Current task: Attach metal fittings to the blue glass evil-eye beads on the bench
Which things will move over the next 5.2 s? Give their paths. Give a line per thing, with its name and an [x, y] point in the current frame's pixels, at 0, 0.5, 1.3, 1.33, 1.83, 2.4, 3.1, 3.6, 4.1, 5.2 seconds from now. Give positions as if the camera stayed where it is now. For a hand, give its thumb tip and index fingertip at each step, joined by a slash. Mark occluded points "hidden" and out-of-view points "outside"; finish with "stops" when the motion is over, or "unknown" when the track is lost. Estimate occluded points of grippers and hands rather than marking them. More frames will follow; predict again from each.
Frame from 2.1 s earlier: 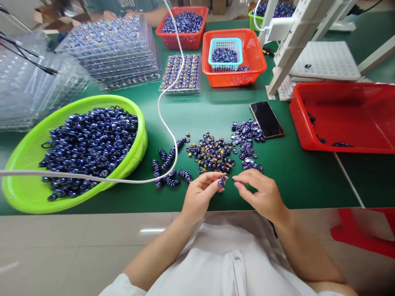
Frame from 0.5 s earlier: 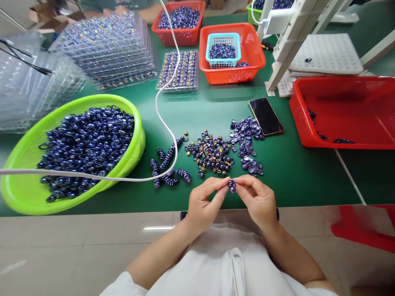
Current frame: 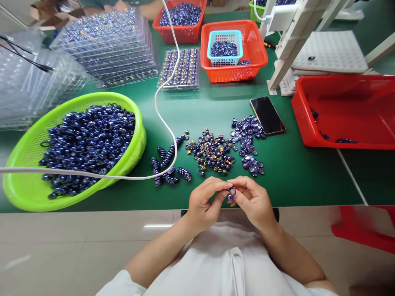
blue bead with gold fitting: [230, 197] [230, 194] [233, 183] [234, 183] [232, 197] [233, 196] [165, 185] hidden hidden hidden
round blue cap: [233, 190] [232, 188] [234, 181] [235, 181] [238, 189] hidden hidden hidden hidden hidden
blue bead with gold fitting: hidden hidden hidden hidden hidden hidden [216, 185] [215, 184] [229, 186] [231, 189]
left hand: [227, 192]/[235, 189] [226, 190]/[233, 186] [232, 190]/[233, 181] [232, 190]/[234, 183] [233, 190]/[233, 190] [240, 206]/[242, 191] [170, 187]/[168, 176] [118, 153]/[110, 139] [225, 186]/[231, 184] [233, 192]/[231, 188]
right hand: [231, 192]/[228, 185] [232, 189]/[228, 185] [240, 186]/[233, 180] [241, 186]/[233, 180] [236, 192]/[232, 183] [233, 199]/[231, 198] [221, 193]/[213, 182] [221, 184]/[218, 183] [233, 188]/[232, 187] [238, 198]/[229, 188]

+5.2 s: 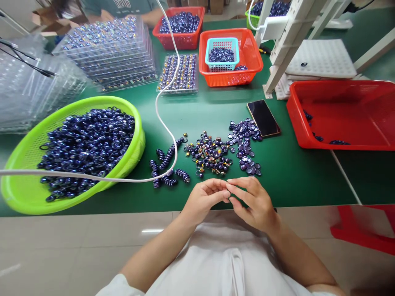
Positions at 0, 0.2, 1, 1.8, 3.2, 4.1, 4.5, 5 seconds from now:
blue bead with gold fitting: [229, 190] [229, 190] [226, 192] [228, 192] [229, 194] [233, 200] [229, 200] [226, 189]
thin dark blue ring: hidden hidden hidden hidden [226, 182] [228, 190] [226, 188] [224, 186]
left hand: [231, 193]/[229, 189] [231, 194]/[227, 189] [209, 193]/[210, 183] [200, 177]/[202, 177] [228, 187]/[229, 178] [229, 195]/[233, 188] [227, 195]/[235, 189] [225, 188]/[226, 182]
right hand: [235, 199]/[226, 188] [234, 198]/[231, 196] [232, 193]/[228, 192] [233, 194]/[229, 193] [235, 198]/[229, 197] [232, 190]/[232, 195] [230, 190]/[233, 194] [231, 184]/[230, 189]

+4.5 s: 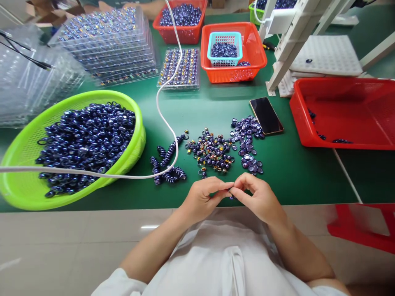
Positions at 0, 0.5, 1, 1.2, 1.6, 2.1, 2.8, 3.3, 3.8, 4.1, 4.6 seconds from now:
blue bead with gold fitting: [231, 197] [228, 187] [228, 190] [228, 190] [233, 184] [233, 182] [232, 186] [233, 191] [231, 187] [228, 188] [233, 193]
left hand: [229, 192]/[238, 186] [227, 185]/[228, 179] [227, 186]/[228, 183] [230, 186]/[230, 184] [231, 182]/[232, 178] [232, 182]/[232, 179] [232, 187]/[234, 181] [234, 187]/[233, 184] [230, 183]/[231, 181] stops
right hand: [232, 188]/[236, 192] [233, 181]/[232, 187] [235, 192]/[232, 189] [234, 192]/[231, 190] [235, 187]/[238, 185] [236, 187]/[234, 184] [237, 184]/[237, 188] [234, 185]/[236, 187] [238, 196]/[228, 197] [237, 194]/[224, 196] [240, 192]/[236, 190]

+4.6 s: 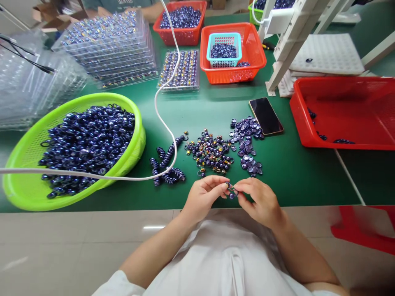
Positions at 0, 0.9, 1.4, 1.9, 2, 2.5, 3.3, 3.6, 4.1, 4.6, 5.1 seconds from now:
blue bead with gold fitting: [231, 195] [229, 193] [231, 194] [231, 195] [231, 195] [231, 196] [233, 195] [233, 196] [236, 199] [233, 187] [231, 190]
thin dark blue ring: [231, 188] [232, 189] [234, 190] [234, 191] [234, 191] [234, 192] [235, 191] [235, 191] [238, 193] [235, 181] [233, 184]
round blue cap: hidden hidden hidden hidden hidden hidden hidden hidden [254, 177] [248, 184] [234, 186]
left hand: [230, 185]/[230, 183] [227, 190]/[231, 185] [229, 191]/[232, 187] [229, 191]/[233, 186] [229, 191]/[233, 187] [229, 193]/[234, 189] [231, 192]/[233, 188] [231, 193]/[233, 191] [233, 193]/[236, 191] [234, 183]/[234, 180] [234, 186]/[231, 182]
right hand: [239, 193]/[235, 191] [237, 191]/[233, 189] [239, 192]/[234, 190] [240, 192]/[235, 190] [240, 192]/[235, 190] [240, 192]/[235, 190] [238, 190]/[234, 191] [237, 191]/[234, 192] [256, 181]/[252, 181] [252, 186]/[247, 182] [235, 191]/[236, 186]

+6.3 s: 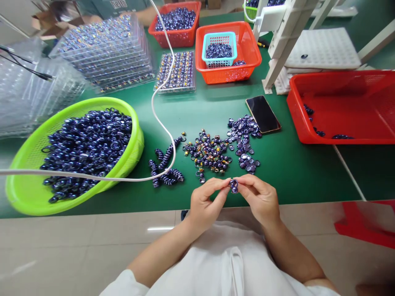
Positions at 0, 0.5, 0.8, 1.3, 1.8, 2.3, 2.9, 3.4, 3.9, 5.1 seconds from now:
blue bead with gold fitting: [235, 189] [234, 192] [236, 194] [234, 198] [235, 190] [234, 195] [231, 200] [236, 192] [229, 197] hidden
thin dark blue ring: [234, 183] [234, 186] [234, 189] [234, 190] hidden hidden hidden hidden hidden hidden
round blue cap: [234, 184] [233, 186] [231, 188] [231, 190] [235, 185] [235, 187] [236, 192] [236, 192] [229, 196] hidden
left hand: [229, 191]/[234, 183] [227, 192]/[235, 186] [228, 194]/[233, 188] [228, 195]/[233, 190] [234, 197]/[234, 187] [233, 194]/[232, 194] [234, 187]/[231, 195] [235, 198]/[233, 182] [236, 204]/[238, 192] [95, 152]/[90, 139]
right hand: [237, 185]/[234, 183] [236, 187]/[233, 185] [234, 190]/[230, 183] [234, 191]/[230, 188] [240, 187]/[235, 183] [237, 190]/[233, 185] [235, 193]/[235, 191] [234, 197]/[230, 191] [230, 201]/[226, 199] [230, 165]/[224, 163]

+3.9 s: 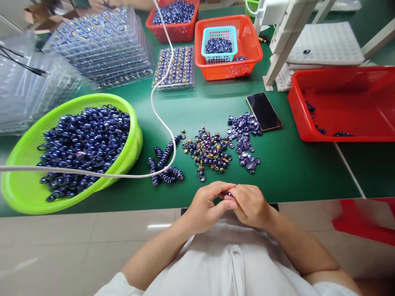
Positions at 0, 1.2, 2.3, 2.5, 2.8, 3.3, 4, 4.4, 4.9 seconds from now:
thin dark blue ring: hidden hidden hidden hidden hidden hidden [202, 181] [204, 177] [221, 180]
left hand: [236, 202]/[238, 190] [92, 149]/[86, 136] [234, 191]/[230, 188] [233, 192]/[231, 186] [230, 192]/[229, 182] [229, 198]/[231, 199] [204, 181]/[205, 178] [204, 180]/[207, 179] [224, 184]/[224, 177]
right hand: [230, 199]/[227, 197] [230, 163]/[224, 161] [234, 192]/[226, 187] [234, 193]/[224, 183] [234, 190]/[228, 188] [230, 195]/[227, 193] [237, 192]/[237, 195] [235, 192]/[234, 196] [232, 194]/[228, 196]

